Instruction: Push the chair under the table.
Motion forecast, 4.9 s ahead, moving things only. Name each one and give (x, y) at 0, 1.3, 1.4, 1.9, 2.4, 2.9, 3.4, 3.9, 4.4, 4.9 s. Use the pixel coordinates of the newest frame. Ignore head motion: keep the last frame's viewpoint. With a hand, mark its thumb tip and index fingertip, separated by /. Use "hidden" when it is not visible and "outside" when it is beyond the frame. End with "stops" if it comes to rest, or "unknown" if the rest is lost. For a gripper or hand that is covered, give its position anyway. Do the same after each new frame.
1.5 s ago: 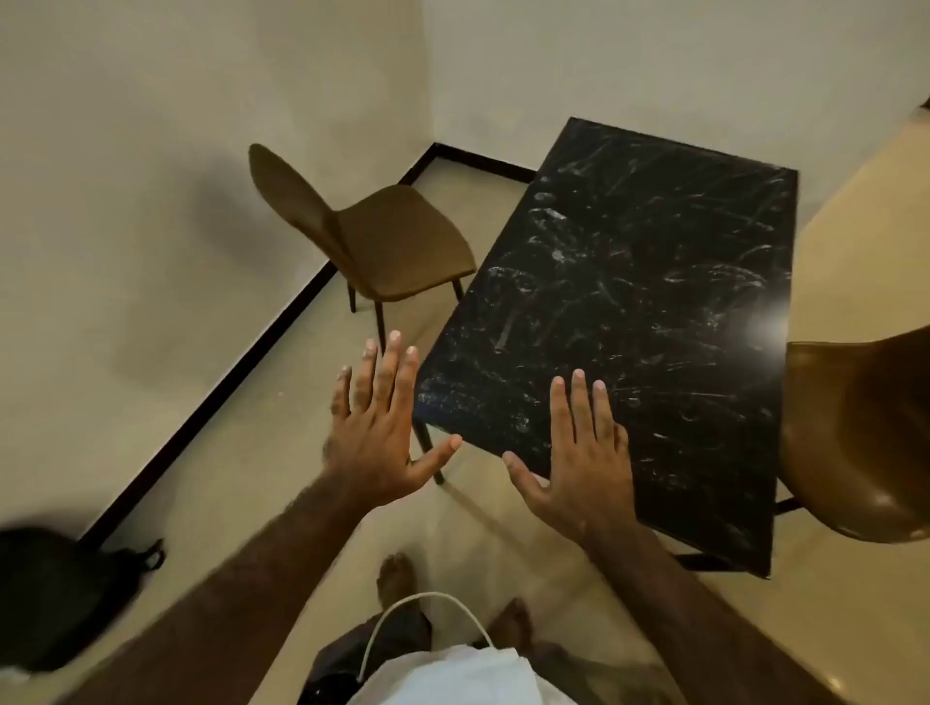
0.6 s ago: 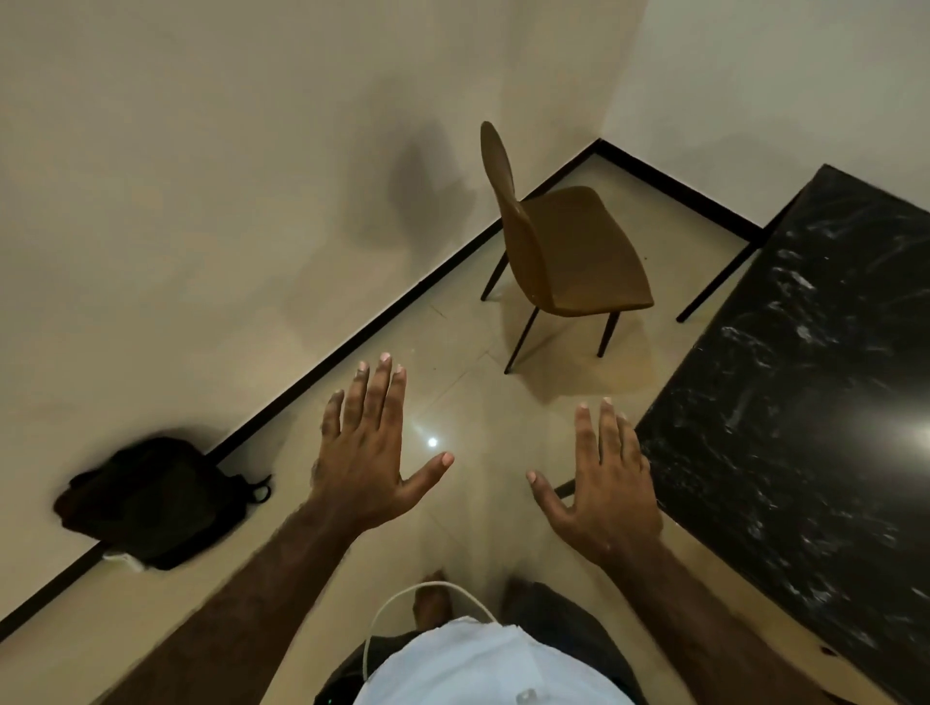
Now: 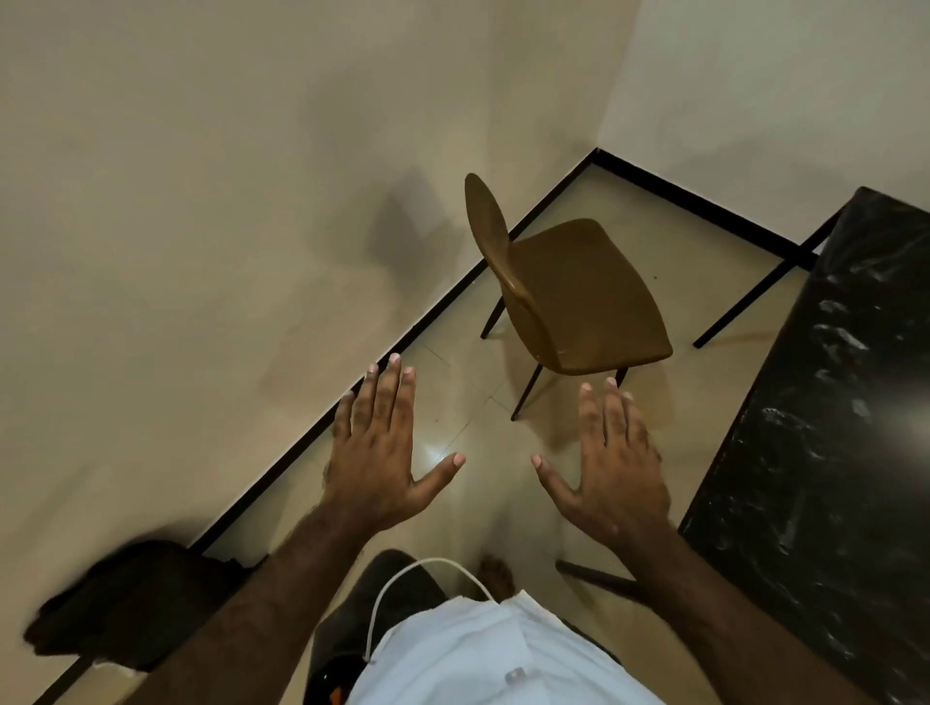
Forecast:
brown chair with black legs: (559, 298) (559, 298) (559, 298) (559, 298) (532, 299) (536, 296) (600, 290) (673, 320) (679, 339) (683, 339)
left hand: (459, 454)/(408, 372) (545, 166)/(543, 121) (551, 171)/(552, 129) (530, 204)/(525, 189) (510, 222)/(494, 232) (502, 226)/(491, 228) (588, 205)/(576, 203) (709, 237)/(698, 234) (739, 274)/(730, 271) (743, 278)/(735, 276)
right hand: (535, 455)/(590, 387) (564, 210)/(624, 202) (568, 215)/(627, 214) (556, 252)/(598, 286) (534, 296)/(550, 335) (544, 310)/(543, 334) (594, 319)/(584, 334) (661, 335)/(641, 351) (683, 365)/(660, 380) (686, 369)/(664, 384)

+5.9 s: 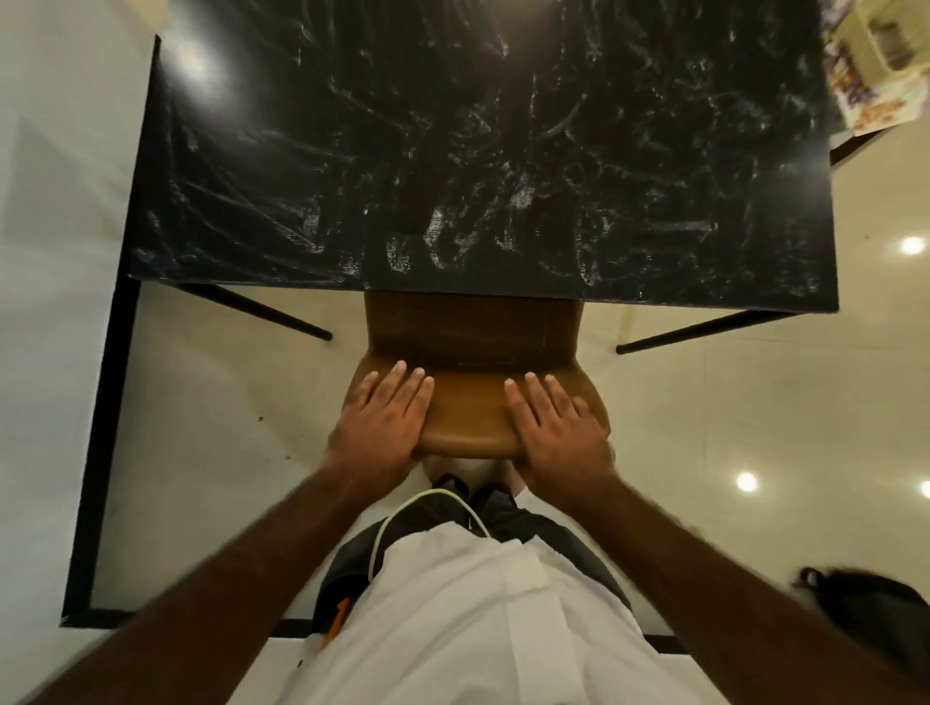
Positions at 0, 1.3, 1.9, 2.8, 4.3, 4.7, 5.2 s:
left hand: (433, 443)/(431, 368) (433, 450)/(430, 367) (864, 576)/(862, 425) outside outside outside outside
right hand: (501, 467)/(515, 381) (512, 463)/(523, 379) (906, 551)/outside outside outside outside outside

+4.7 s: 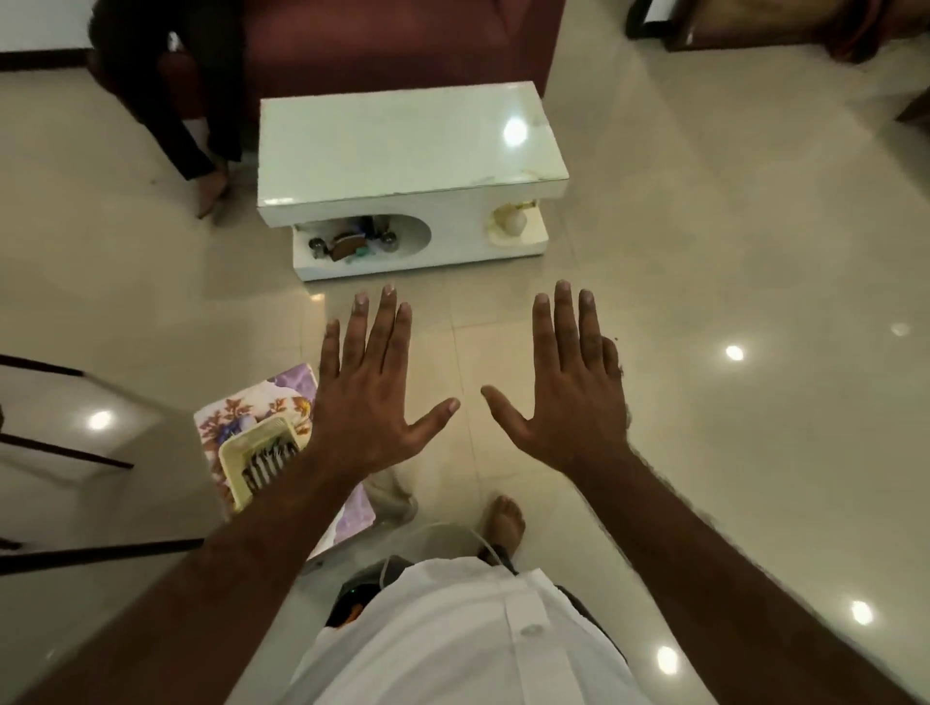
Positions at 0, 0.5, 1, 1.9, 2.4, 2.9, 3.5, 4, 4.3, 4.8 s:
left hand: (453, 398)/(399, 306) (390, 307)/(315, 254) (238, 213)/(145, 191) outside outside outside outside outside outside outside
right hand: (488, 382)/(554, 296) (405, 278)/(422, 200) (246, 195)/(234, 124) outside outside outside outside outside outside outside

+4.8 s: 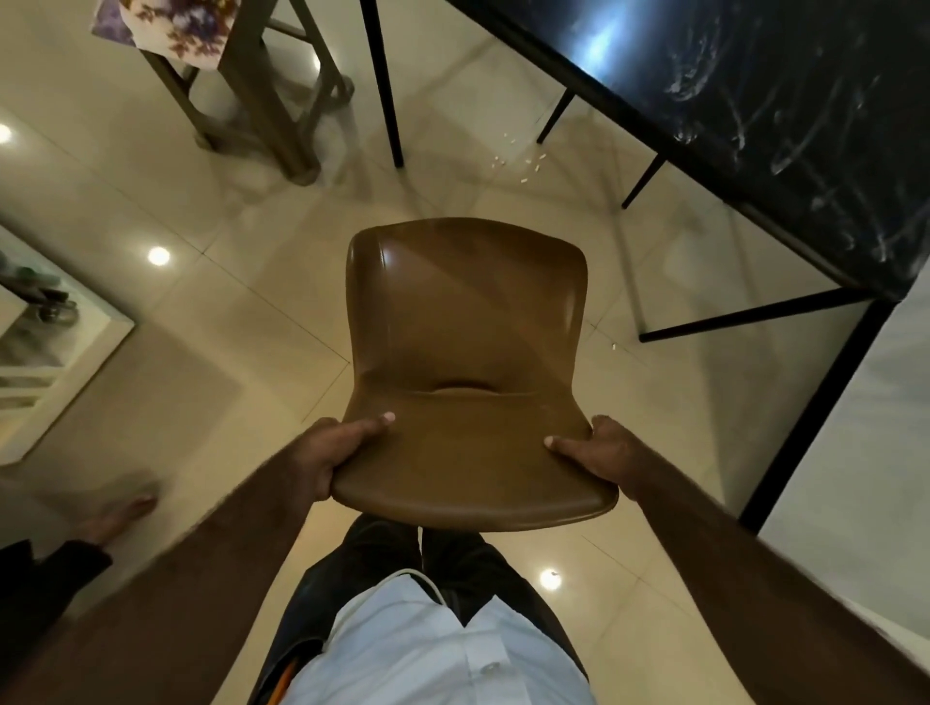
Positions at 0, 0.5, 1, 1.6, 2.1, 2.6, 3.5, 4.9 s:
brown chair with black legs: (469, 381) (465, 376) (517, 311) (553, 214) (552, 198) (564, 198) (582, 149) (591, 138)
left hand: (397, 418)/(369, 435) (382, 430)/(359, 434) (425, 319)/(407, 322) (480, 149)/(464, 155) (495, 120)/(479, 126) (502, 127)/(482, 130) (527, 184)/(550, 115) (518, 173)/(573, 108)
right hand: (543, 441)/(577, 435) (554, 447)/(566, 450) (613, 396)/(622, 409) (634, 243)/(637, 269) (636, 217)/(642, 239) (647, 220)/(650, 239) (567, 203)/(633, 169) (580, 229)/(621, 145)

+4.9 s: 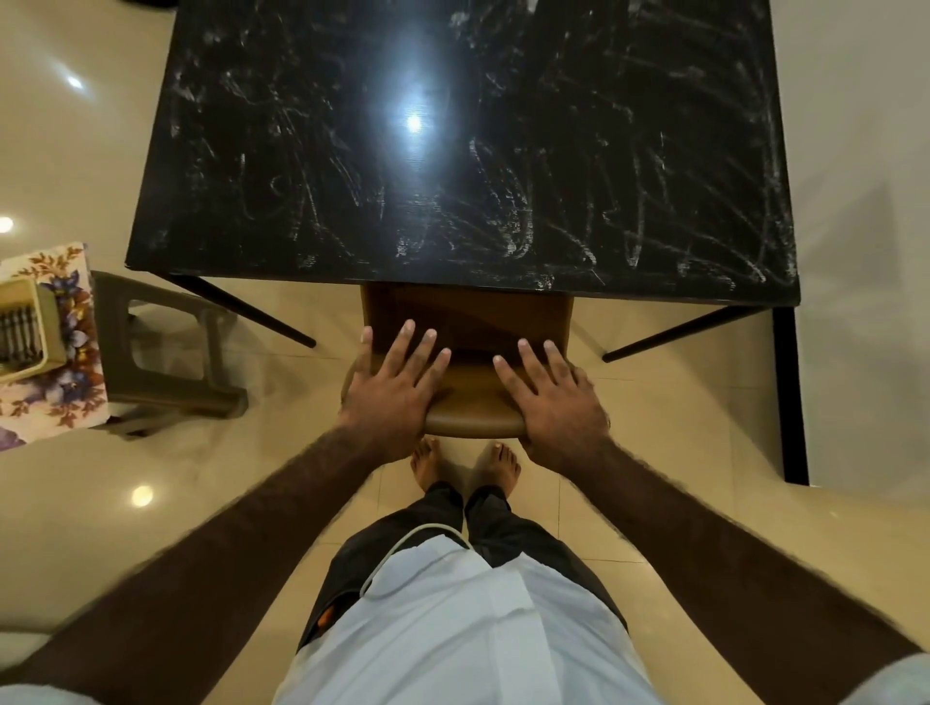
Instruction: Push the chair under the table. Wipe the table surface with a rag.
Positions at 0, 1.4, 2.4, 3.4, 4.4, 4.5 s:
left hand: (433, 422)/(446, 345) (257, 642)/(99, 573) outside outside outside outside
right hand: (514, 436)/(503, 352) (281, 604)/(281, 477) outside outside outside outside

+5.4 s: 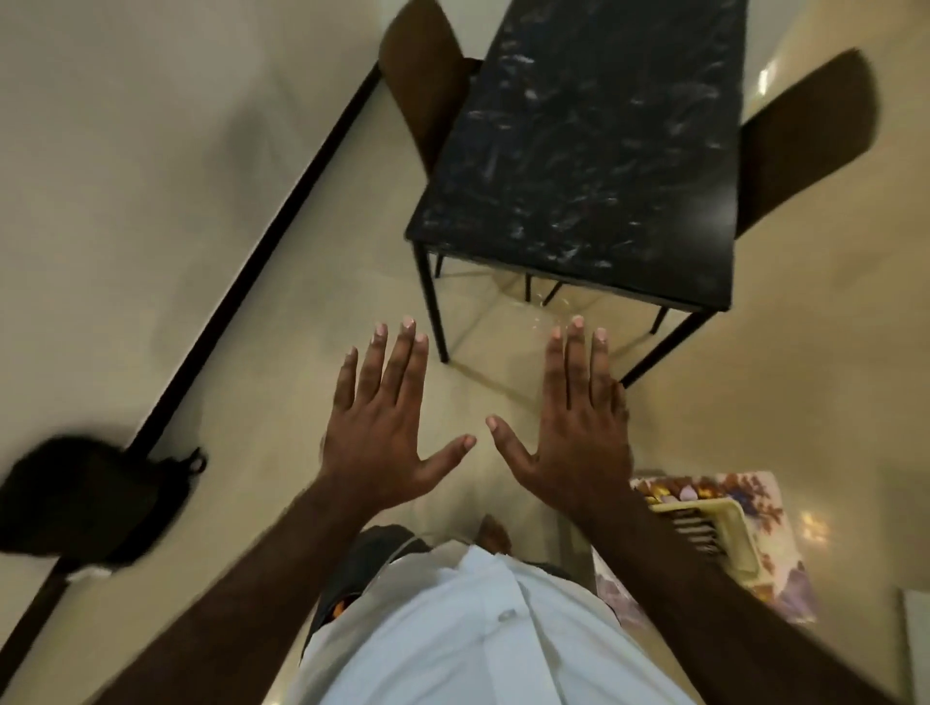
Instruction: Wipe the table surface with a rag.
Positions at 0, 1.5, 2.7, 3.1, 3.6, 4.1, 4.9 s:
striped rag: (696, 533) (700, 546) (749, 369) (711, 241) (683, 252) (670, 271) (697, 254)
left hand: (474, 437)/(418, 336) (652, 525)/(688, 538) (727, 329)/(759, 284) (645, 250)/(647, 203) (594, 230)/(594, 198) (588, 242)/(592, 210) (583, 235)/(581, 203)
right hand: (495, 417)/(563, 336) (665, 560)/(676, 558) (746, 404)/(764, 379) (723, 244)/(737, 227) (664, 239)/(702, 239) (641, 264)/(678, 247) (674, 237)/(712, 227)

